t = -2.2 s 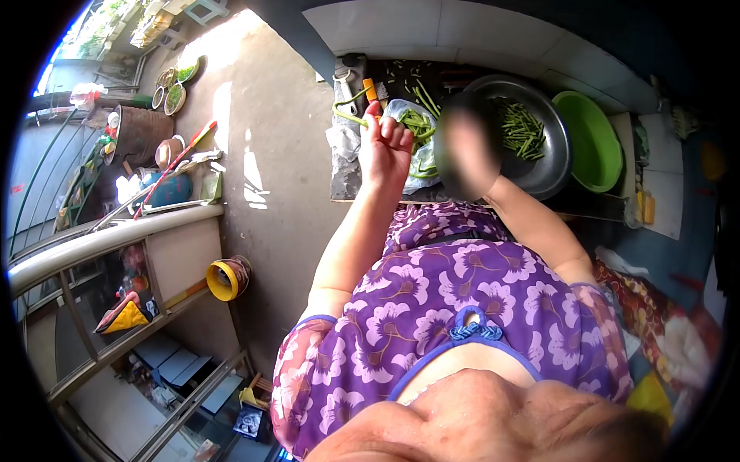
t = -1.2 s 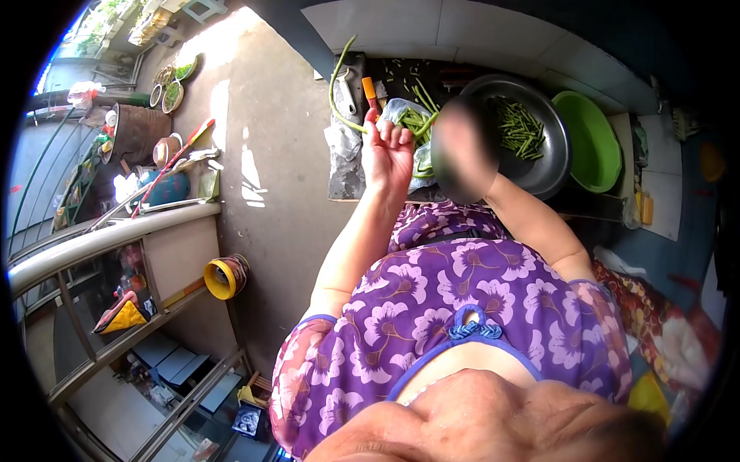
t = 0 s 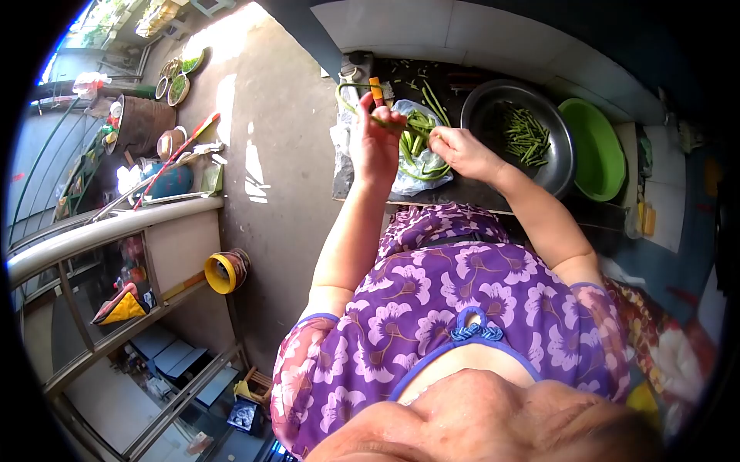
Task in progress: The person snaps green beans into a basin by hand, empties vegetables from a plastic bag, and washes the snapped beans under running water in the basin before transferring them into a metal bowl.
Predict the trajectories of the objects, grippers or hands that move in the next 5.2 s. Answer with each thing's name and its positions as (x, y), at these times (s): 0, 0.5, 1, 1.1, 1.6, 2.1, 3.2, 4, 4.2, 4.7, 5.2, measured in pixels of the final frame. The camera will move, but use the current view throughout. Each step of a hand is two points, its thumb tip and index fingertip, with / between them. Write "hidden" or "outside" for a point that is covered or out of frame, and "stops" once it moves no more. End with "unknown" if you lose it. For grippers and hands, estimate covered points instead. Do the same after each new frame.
long green bean: (377, 119) (407, 131) (412, 129) (415, 128) (432, 124) (424, 137) (433, 148) (439, 147) (444, 156) (449, 173) (497, 158)
left hand: (362, 105)/(376, 95) (397, 113)/(412, 110) (407, 122)/(425, 119) (416, 123)/(434, 121) (419, 128)/(432, 125) (406, 117)/(424, 116) (426, 136)/(435, 127) (411, 131)/(420, 124) (426, 141)/(434, 133) (437, 166)/(434, 168) (436, 142)/(433, 138)
right hand: (430, 141)/(433, 149) (431, 148)/(428, 165) (430, 132)/(422, 143) (430, 139)/(427, 152) (437, 134)/(429, 142) (442, 133)/(436, 138) (439, 148)/(432, 154) (456, 135)/(449, 141) (441, 140)/(432, 146) (442, 181)/(439, 170) (502, 135)/(495, 136)

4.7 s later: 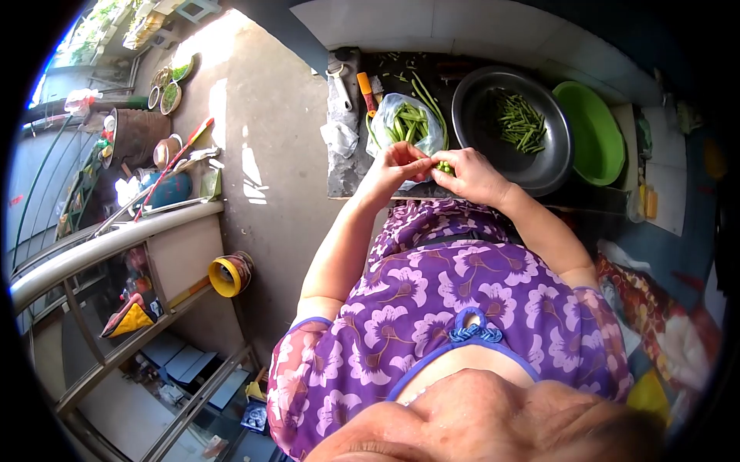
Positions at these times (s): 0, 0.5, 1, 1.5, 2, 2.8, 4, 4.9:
long green bean: (443, 166) (492, 148) hidden hidden hidden hidden hidden hidden
long green bean: (444, 136) (444, 136) (444, 136) (429, 149) (376, 142) (410, 151) (441, 142) (430, 144)
left hand: (430, 161)/(426, 162) (428, 135)/(424, 132) (425, 170)/(422, 168) (407, 177)/(408, 162) (401, 116)/(397, 102) (433, 154)/(428, 142) (399, 108)/(405, 101) (412, 118)/(420, 115)
right hand: (436, 175)/(432, 164) (496, 124)/(489, 125) (489, 136)/(482, 135) (433, 118)/(429, 125) (413, 170)/(413, 163) (446, 92)/(437, 110) (429, 144)/(415, 162) (437, 141)/(434, 158)

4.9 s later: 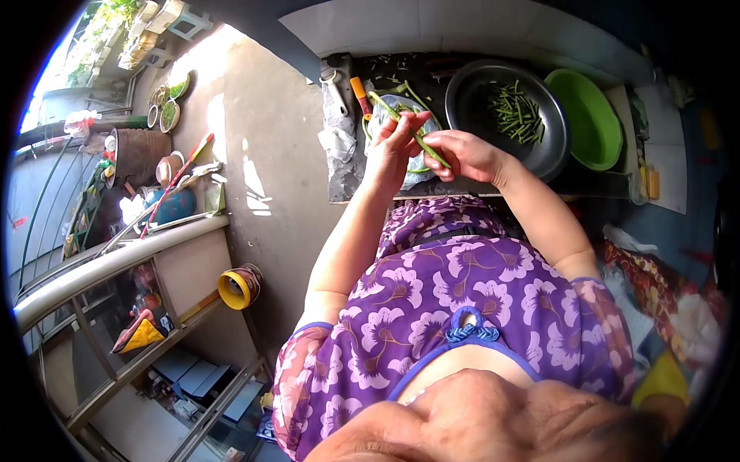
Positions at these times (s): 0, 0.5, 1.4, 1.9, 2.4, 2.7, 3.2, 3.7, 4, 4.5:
long green bean: (409, 132) (413, 140) (425, 140) (423, 138) (432, 142) (434, 151) (430, 156) (445, 140) (443, 160) (474, 148)
left hand: (402, 116)/(410, 112) (388, 115)/(400, 110) (394, 115)/(410, 112) (407, 122)/(421, 119) (408, 125)/(421, 121) (404, 126)/(415, 119) (404, 145)/(402, 139) (407, 138)/(407, 138) (411, 150)/(414, 147) (403, 117)/(402, 113)
right hand: (428, 136)/(426, 153) (440, 131)/(436, 140) (427, 139)/(422, 150) (426, 134)/(424, 145) (434, 132)/(431, 138) (426, 144)/(420, 147) (424, 163)/(422, 165) (447, 127)/(441, 131) (429, 153)/(419, 160) (473, 123)/(467, 124)

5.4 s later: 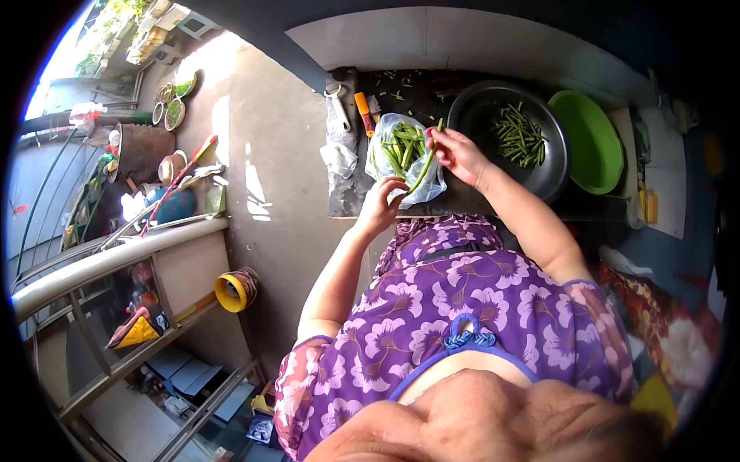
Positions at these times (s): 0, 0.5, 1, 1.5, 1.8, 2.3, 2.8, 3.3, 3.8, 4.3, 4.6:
long green bean: (421, 176) (374, 136) (389, 166) (389, 162) (405, 180) (402, 142) (428, 144) (392, 124) (401, 140) (421, 158) (412, 140)
left hand: (404, 197)/(405, 188) (393, 136)/(397, 122) (407, 156)/(409, 149) (413, 154)/(416, 146) (428, 168)/(438, 148) (396, 101)/(406, 89) (416, 120)/(437, 124) (401, 111)/(411, 107) (390, 109)/(404, 102) (417, 121)/(431, 116) (406, 121)/(417, 119)
right hand: (437, 131)/(429, 137) (421, 139)/(421, 117) (443, 131)/(462, 128) (441, 70)/(445, 56) (428, 134)/(422, 161) (437, 139)/(428, 158) (462, 123)/(455, 128) (443, 138)/(437, 144) (437, 146)/(438, 160) (443, 146)/(436, 159) (460, 131)/(454, 137)

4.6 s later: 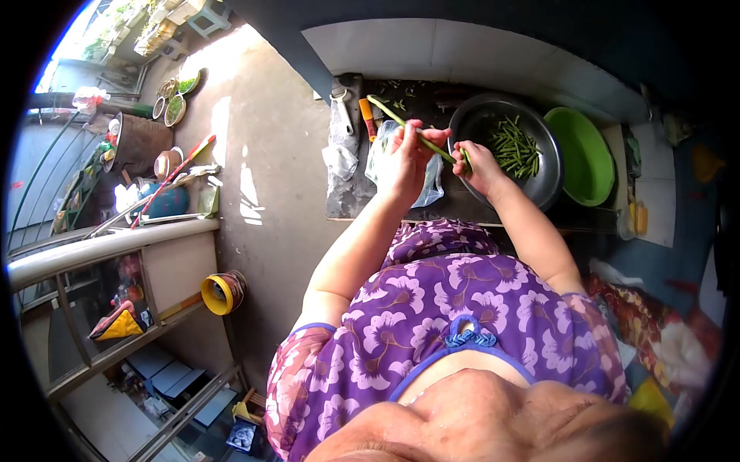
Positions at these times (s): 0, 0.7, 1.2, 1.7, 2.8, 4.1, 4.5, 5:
long green bean: (421, 137) (413, 122) (418, 135) (420, 140) (417, 151) (440, 180) (493, 169) hidden
left hand: (411, 125)/(421, 124) (423, 129)/(435, 135) (406, 121)/(422, 119) (425, 141)/(434, 138) (407, 124)/(420, 121) (432, 163)/(426, 169) (456, 178)/(460, 171) (378, 161)/(375, 151)
right hand: (460, 141)/(454, 146) (437, 149)/(435, 160) (431, 153)/(425, 162) (439, 148)/(430, 155) (432, 159)/(430, 167) (437, 175)/(435, 185) (498, 144)/(494, 148) (521, 175)/(523, 170)

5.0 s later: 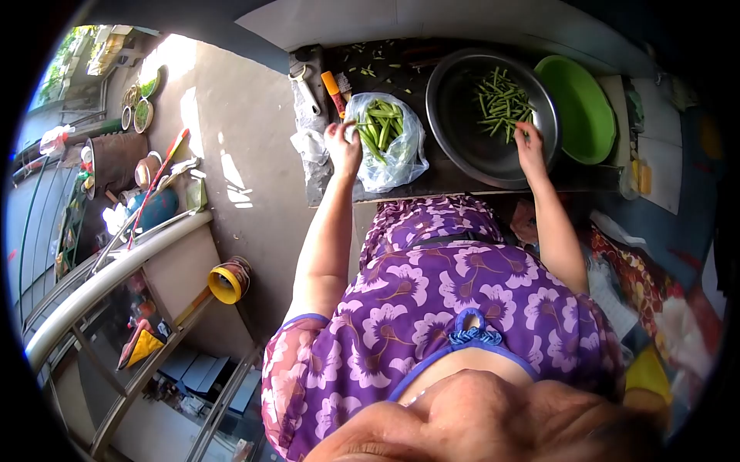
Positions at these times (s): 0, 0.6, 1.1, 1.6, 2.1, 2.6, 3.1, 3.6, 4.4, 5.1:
translucent plastic bag: (386, 141) (389, 144) (409, 141) (415, 156) (412, 152) (410, 152) (410, 151) (406, 135) (414, 127) (410, 113)
bunch of flat green pods: (380, 127) (396, 131) (422, 131) (422, 141) (413, 144) (414, 143) (412, 160) (416, 151) (420, 161) (420, 161)
large metal basin: (494, 118) (511, 119) stops
left hand: (357, 132)/(352, 121) (361, 150)/(352, 120) (365, 146)/(356, 95) (380, 173)/(368, 148) (368, 176)/(368, 156) (386, 184)/(367, 163) (365, 136)/(345, 138) (391, 157)/(386, 157) (397, 118)/(397, 120) (374, 105)/(375, 90)
right hand: (514, 128)/(515, 123) (425, 175)/(412, 155) (466, 178)/(458, 173) (457, 194)/(460, 184) (450, 162)/(449, 155) (448, 166)/(444, 168) (474, 133)/(452, 147) (437, 171)/(443, 165) (446, 115)/(448, 109) (429, 119)/(431, 97)

